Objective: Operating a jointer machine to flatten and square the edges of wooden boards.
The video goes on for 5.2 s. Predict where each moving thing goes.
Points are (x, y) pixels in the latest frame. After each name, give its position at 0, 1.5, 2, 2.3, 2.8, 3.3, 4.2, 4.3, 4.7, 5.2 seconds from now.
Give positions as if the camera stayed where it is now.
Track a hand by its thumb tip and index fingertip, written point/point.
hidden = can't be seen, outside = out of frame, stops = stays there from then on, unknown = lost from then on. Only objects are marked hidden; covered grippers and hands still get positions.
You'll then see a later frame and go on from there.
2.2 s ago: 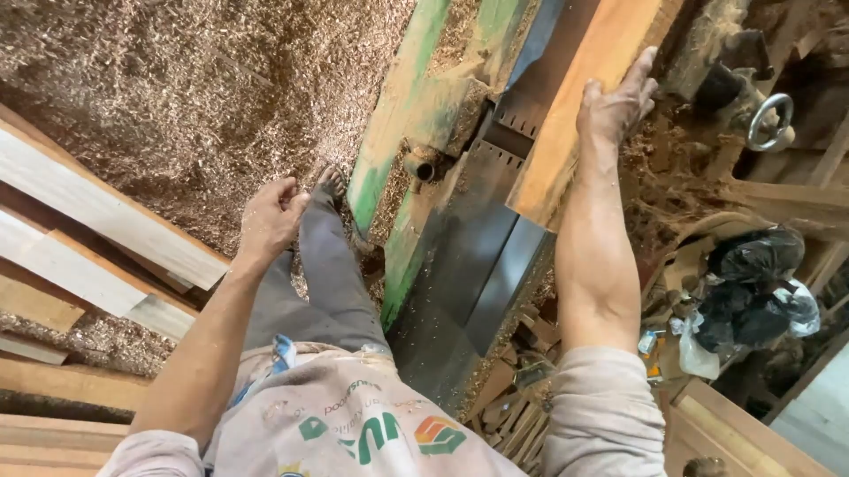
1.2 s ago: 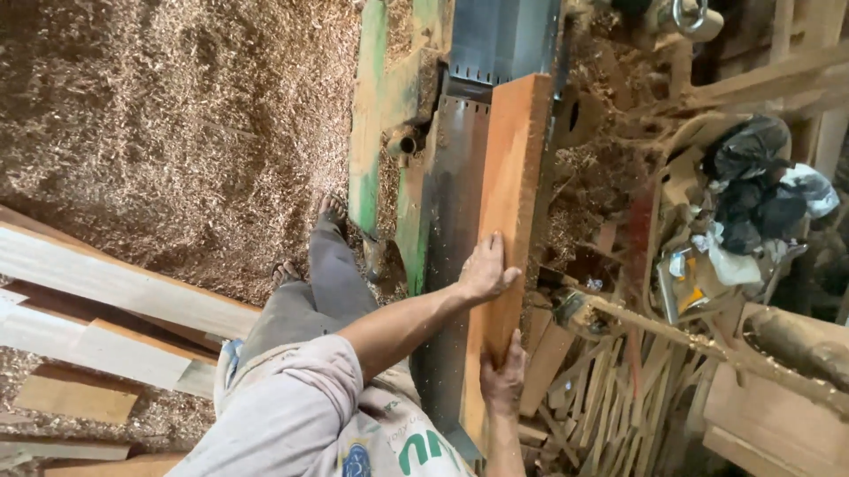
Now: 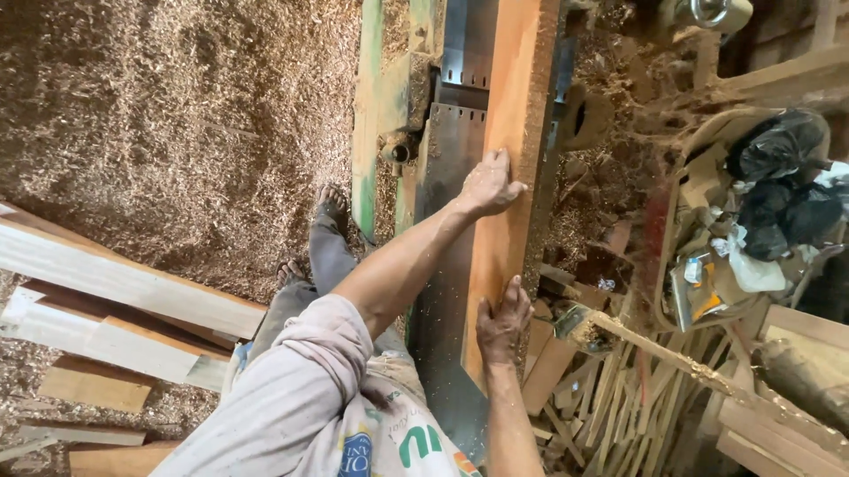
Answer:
orange-brown wooden board with a dark stain: (511, 166) outside outside outside (405, 80) (375, 205) (499, 338) (499, 335) (496, 308) (502, 316)
left hand: (522, 187)/(504, 153) (276, 201)/(269, 201) (310, 127)/(306, 114) (360, 117)/(369, 144) (370, 223)/(370, 194) (370, 179)/(349, 178) (467, 315)/(474, 283) (473, 305)/(492, 278) (444, 395)/(421, 389) (517, 308)/(499, 297)
right hand: (484, 301)/(517, 276) outside outside (428, 48)/(460, 35) (390, 173)/(407, 166) (370, 360)/(424, 306) outside outside (472, 458)/(513, 452) (475, 433)/(506, 422)

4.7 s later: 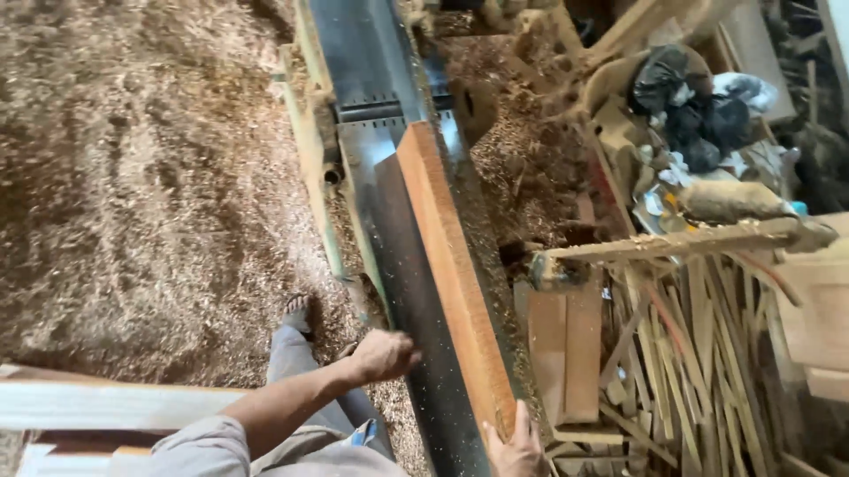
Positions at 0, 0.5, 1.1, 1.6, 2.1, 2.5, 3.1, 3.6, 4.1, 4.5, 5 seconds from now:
orange-brown wooden board with a dark stain: (454, 272) (450, 266) (447, 261) (442, 242) (429, 194) (413, 148) (399, 106) (384, 71) (371, 43) (357, 9) outside
left hand: (421, 354)/(399, 359) (449, 244)/(436, 246) (450, 239)/(432, 238) (444, 216)/(418, 206) (430, 170)/(416, 178) (418, 128)/(395, 124) (400, 71)/(385, 78) (384, 34)/(377, 46) (360, 60)/(356, 56) (214, 161)/(210, 163) (205, 230)/(202, 243)
right hand: (486, 425)/(521, 401) (475, 394)/(504, 375) (475, 388)/(493, 357) (469, 369)/(488, 336) (456, 323)/(473, 291) (439, 279)/(457, 243) (422, 220)/(436, 179) (407, 165)/(418, 124) (386, 106)/(399, 59) (370, 59)/(379, 8) outside

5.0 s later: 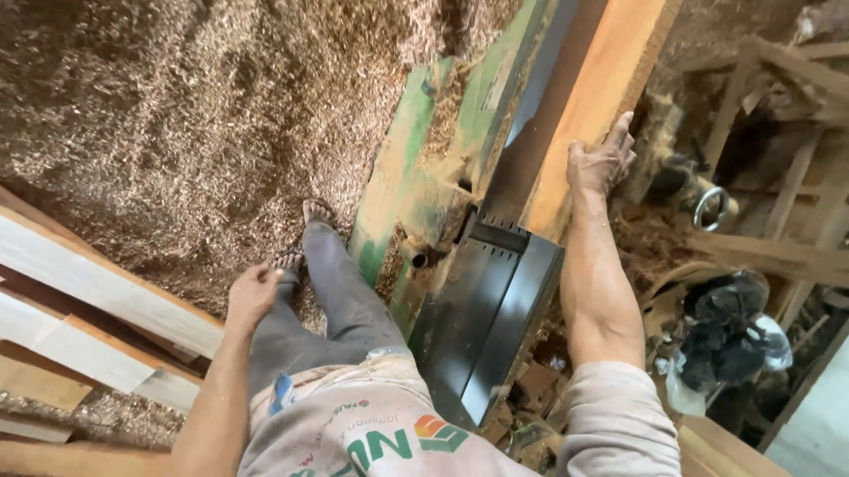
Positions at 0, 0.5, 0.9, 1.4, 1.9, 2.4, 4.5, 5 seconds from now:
orange-brown wooden board with a dark stain: (600, 93) outside (453, 111) (297, 250) (160, 437) outside outside outside
wooden board with one pale face and one orange face: (46, 334) (46, 334) (46, 334) (46, 334) (46, 334) (46, 334) (102, 362) (64, 369)
short wooden block with pale and tan faces: (100, 354) (100, 354) (100, 354) (100, 354) (100, 354) (100, 354) (100, 354) (70, 351)
left hand: (282, 269)/(269, 267) (362, 237)/(340, 224) (327, 281)/(310, 253) (243, 447)/(213, 433) outside outside (174, 389)/(141, 414) (161, 404)/(133, 416)
right hand: (578, 145)/(631, 112) (531, 94)/(566, 99) (425, 183)/(412, 163) (291, 257)/(264, 256) outside outside unknown

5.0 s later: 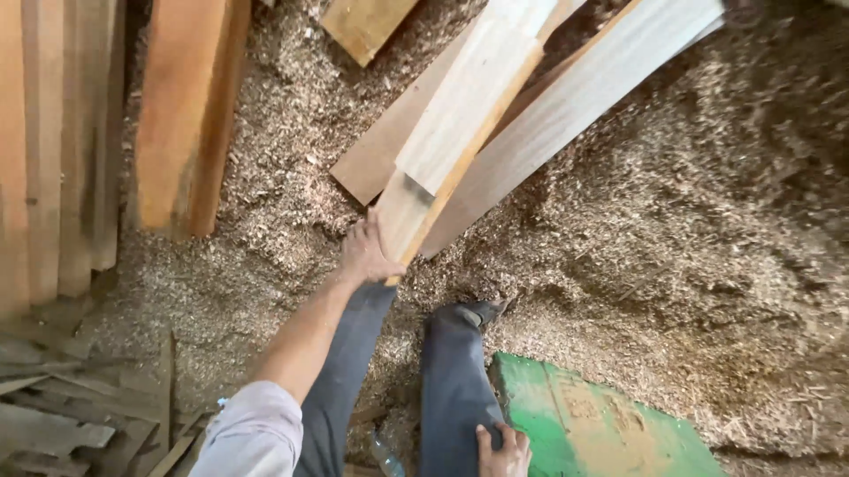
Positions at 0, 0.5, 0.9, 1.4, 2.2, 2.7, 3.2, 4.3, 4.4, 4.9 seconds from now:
wooden board with one pale face and one orange face: (458, 113) (431, 221) (463, 357) outside outside outside outside outside outside outside
short wooden block with pale and tan faces: (467, 103) (373, 76) stops
left hand: (407, 272)/(370, 207) (460, 435)/(380, 371) outside/(416, 440) outside outside outside outside outside outside outside
right hand: (479, 428)/(496, 421) (426, 344)/(442, 327) (474, 471)/(485, 438) outside outside outside outside outside outside outside

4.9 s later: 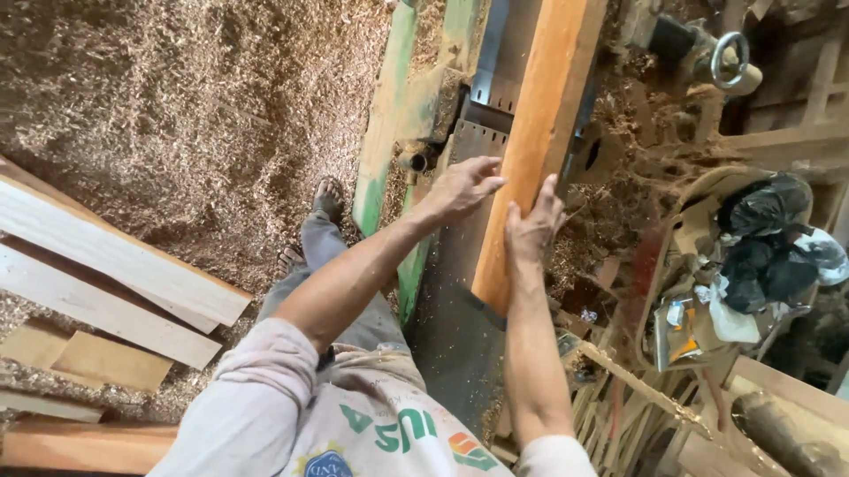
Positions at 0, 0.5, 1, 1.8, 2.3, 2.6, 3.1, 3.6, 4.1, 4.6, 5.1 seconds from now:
wooden board with one pale face and one orange face: (537, 139) outside outside (497, 314) (519, 238) (533, 163) (552, 66) outside (545, 91) (500, 300) (515, 246)
left hand: (504, 182)/(498, 162) (276, 188)/(267, 183) (374, 154)/(372, 146) (506, 339)/(495, 297) (528, 262)/(516, 220) (549, 180)/(534, 151) (414, 156)/(411, 141) (386, 155)/(375, 141) (517, 169)/(503, 136) (511, 317)/(497, 281) (527, 266)/(509, 230)
right hand: (515, 206)/(556, 176) (568, 14)/outside (569, 14)/outside (464, 404)/(499, 388) (485, 336)/(522, 314) (503, 257)/(543, 230) (538, 102)/(585, 58) (570, 15)/outside (510, 190)/(557, 154) (465, 388)/(502, 373) (478, 342)/(516, 326)

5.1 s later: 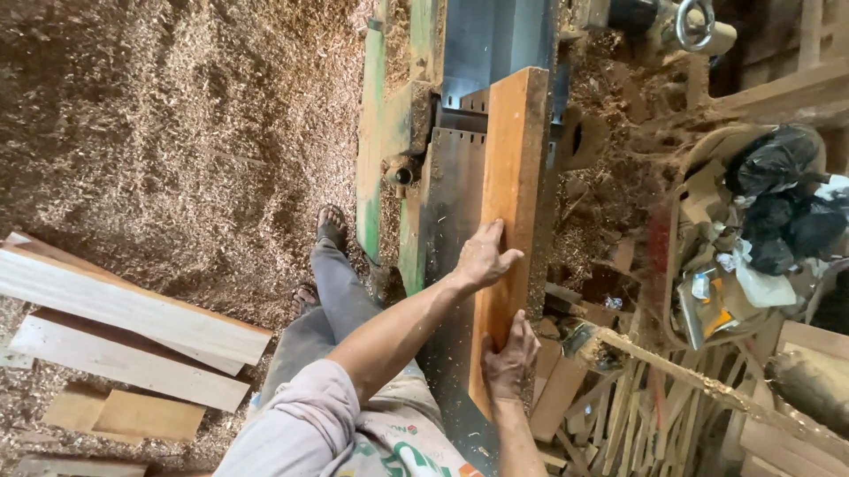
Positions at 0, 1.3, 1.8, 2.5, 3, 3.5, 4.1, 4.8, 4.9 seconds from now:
wooden board with one pale face and one orange face: (508, 232) (510, 52) outside (347, 180) (248, 311) outside outside outside outside
left hand: (521, 249)/(499, 218) (442, 63)/(432, 50) (251, 148)/(240, 147) (268, 287)/(272, 291) (241, 380)/(271, 350) outside outside outside outside
right hand: (488, 334)/(523, 312) (507, 90)/(543, 40) (515, 8)/outside unknown

